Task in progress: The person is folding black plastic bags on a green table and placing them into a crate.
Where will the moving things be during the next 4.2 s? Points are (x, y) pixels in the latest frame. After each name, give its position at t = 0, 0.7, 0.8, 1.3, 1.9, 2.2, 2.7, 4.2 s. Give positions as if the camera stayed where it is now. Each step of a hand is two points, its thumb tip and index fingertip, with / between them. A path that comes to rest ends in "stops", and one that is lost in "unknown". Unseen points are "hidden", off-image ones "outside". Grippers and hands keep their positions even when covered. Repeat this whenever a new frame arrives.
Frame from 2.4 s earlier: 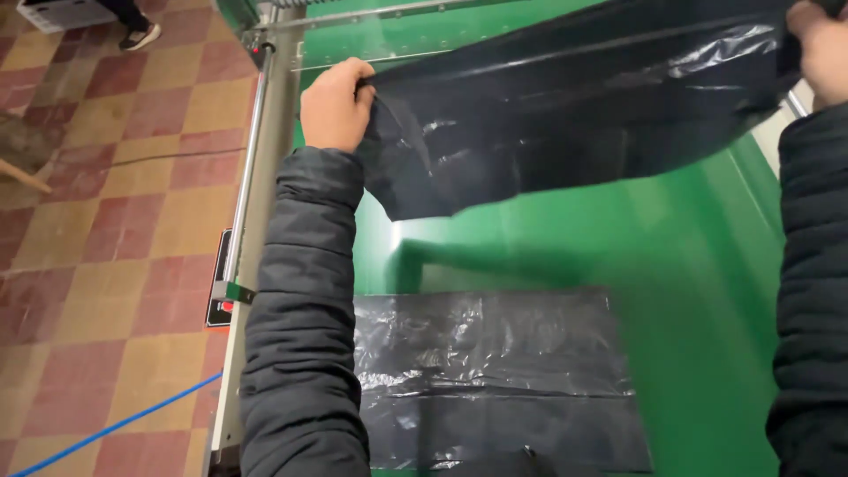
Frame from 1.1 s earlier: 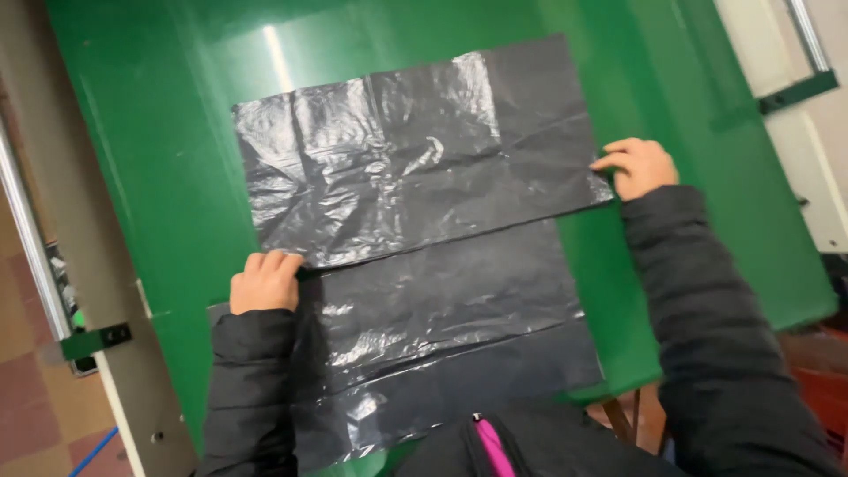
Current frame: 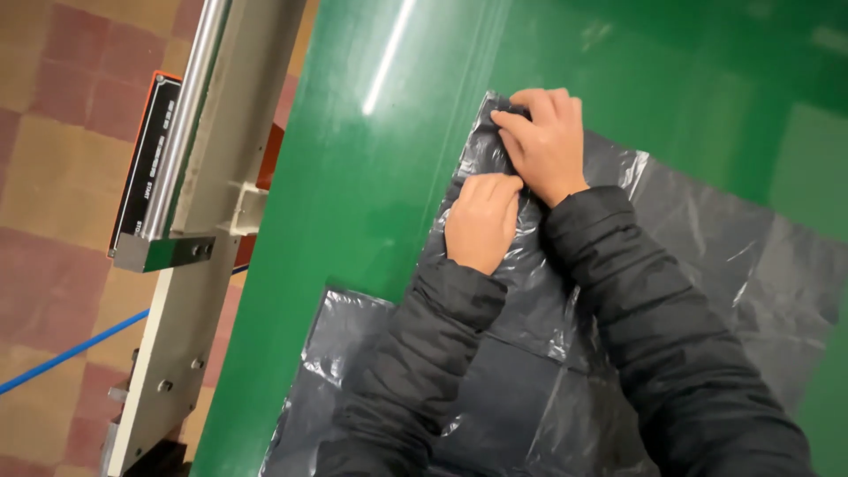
stack of black plastic bags: (623, 272) (613, 277) (613, 278) (609, 276) (601, 277) (600, 279) (592, 273) (588, 286)
left hand: (514, 197)/(517, 184) (494, 217)/(501, 195) (494, 217)/(499, 189) (495, 218)/(500, 189) (481, 215)/(472, 161) (482, 221)/(480, 168) (480, 222)/(486, 183) (468, 228)/(470, 177)
right hand: (504, 132)/(498, 119) (506, 154)/(500, 137) (510, 153)/(506, 143) (534, 149)/(536, 130) (519, 171)/(531, 163) (501, 175)/(502, 142) (538, 163)/(535, 168) (520, 174)/(526, 170)

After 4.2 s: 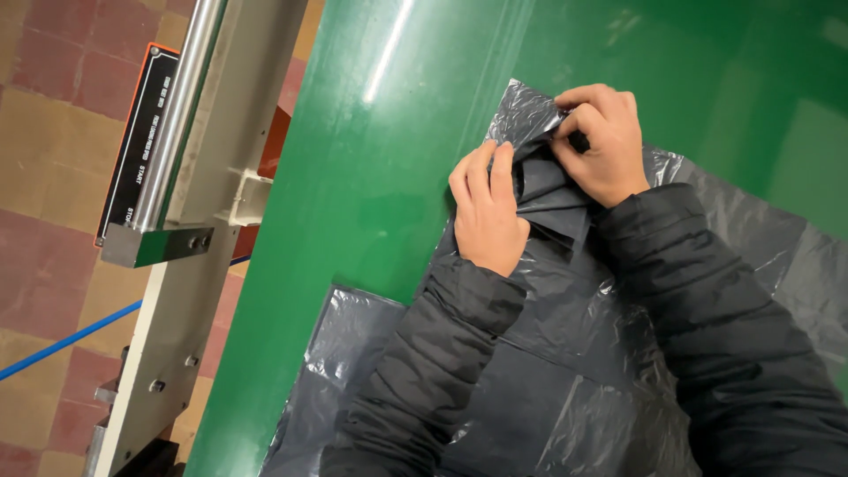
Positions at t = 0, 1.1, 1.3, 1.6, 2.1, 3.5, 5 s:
left hand: (494, 203)/(503, 145) (497, 202)/(506, 141) (493, 205)/(503, 141) (498, 205)/(514, 161) (501, 206)/(513, 171) (503, 208)/(520, 173) (498, 198)/(507, 161)
right hand: (556, 139)/(566, 135) (553, 166)/(564, 163) (563, 159)/(573, 137) (571, 186)/(578, 174) (546, 130)/(550, 126) (545, 126)/(544, 106) (542, 134)/(551, 104)

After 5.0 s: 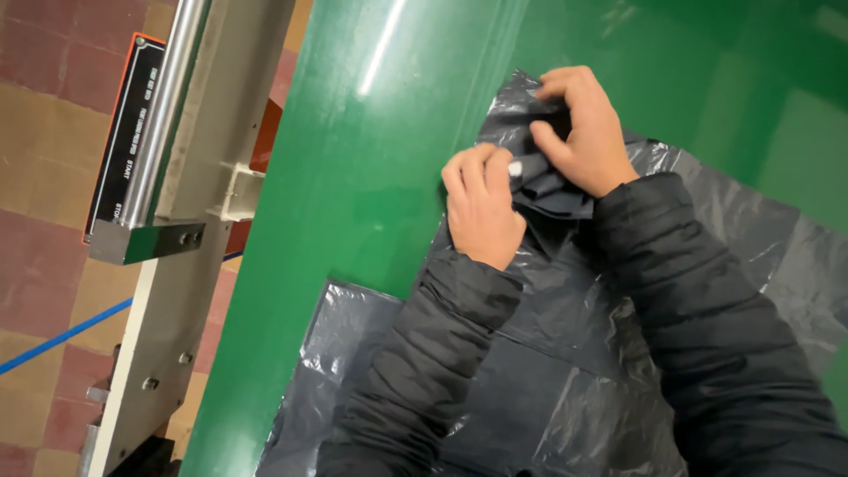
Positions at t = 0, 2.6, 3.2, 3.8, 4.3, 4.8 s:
stack of black plastic bags: (623, 272) hidden outside (535, 315) (531, 301) (555, 318)

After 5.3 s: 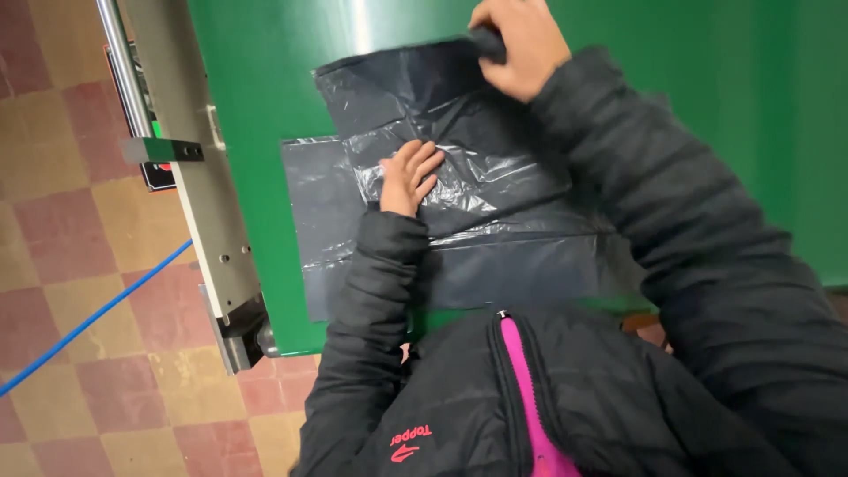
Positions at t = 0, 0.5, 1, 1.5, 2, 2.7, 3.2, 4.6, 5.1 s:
stack of black plastic bags: (450, 139) (461, 199) (473, 197) (513, 174) (511, 184) (523, 200) (537, 201) hidden hidden
left hand: (399, 153)/(421, 140) (359, 174)/(386, 170) (477, 193)/(466, 154) (497, 204)/(457, 149) (456, 250)/(438, 183) (482, 187)/(471, 201) (521, 180)/(497, 171) (576, 346)/(563, 345) outside
right hand: (490, 58)/(483, 26) (553, 218)/(540, 215) (454, 214)/(455, 163) (535, 188)/(562, 137) (559, 188)/(569, 145) (550, 222)/(540, 219) (543, 226)/(552, 220) unknown

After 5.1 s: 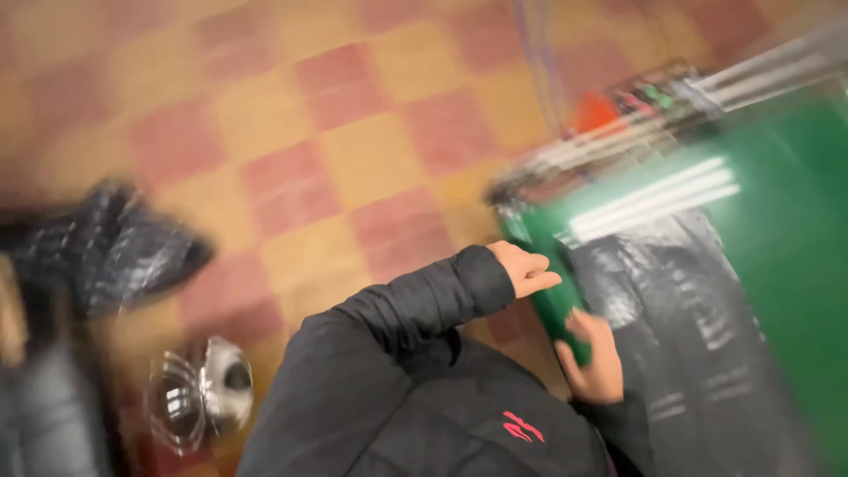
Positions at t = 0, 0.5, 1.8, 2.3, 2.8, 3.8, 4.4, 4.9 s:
stack of long black plastic bags: hidden hidden hidden hidden hidden outside (299, 220) (433, 198)
left hand: (548, 284)/(529, 283) outside outside unknown
right hand: (565, 348)/(579, 320) (410, 365)/(395, 351) unknown

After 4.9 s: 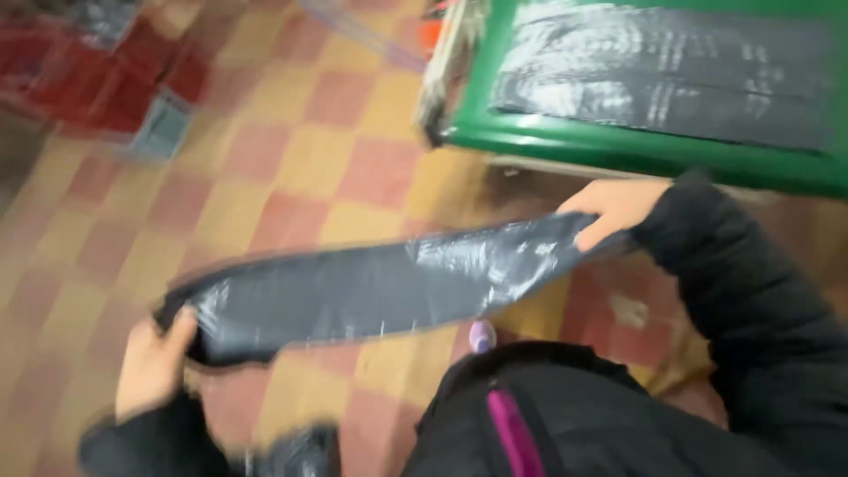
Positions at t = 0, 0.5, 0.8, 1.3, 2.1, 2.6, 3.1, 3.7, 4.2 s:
stack of long black plastic bags: (391, 285) (651, 120) (786, 2) outside outside outside outside outside outside
left hand: (189, 321)/(192, 318) (426, 92)/(434, 86) outside outside (639, 89)/(664, 71) (705, 33)/(709, 9) (695, 29)/(688, 19) outside (682, 6)/outside
right hand: (584, 250)/(569, 244) outside outside outside outside outside outside outside outside

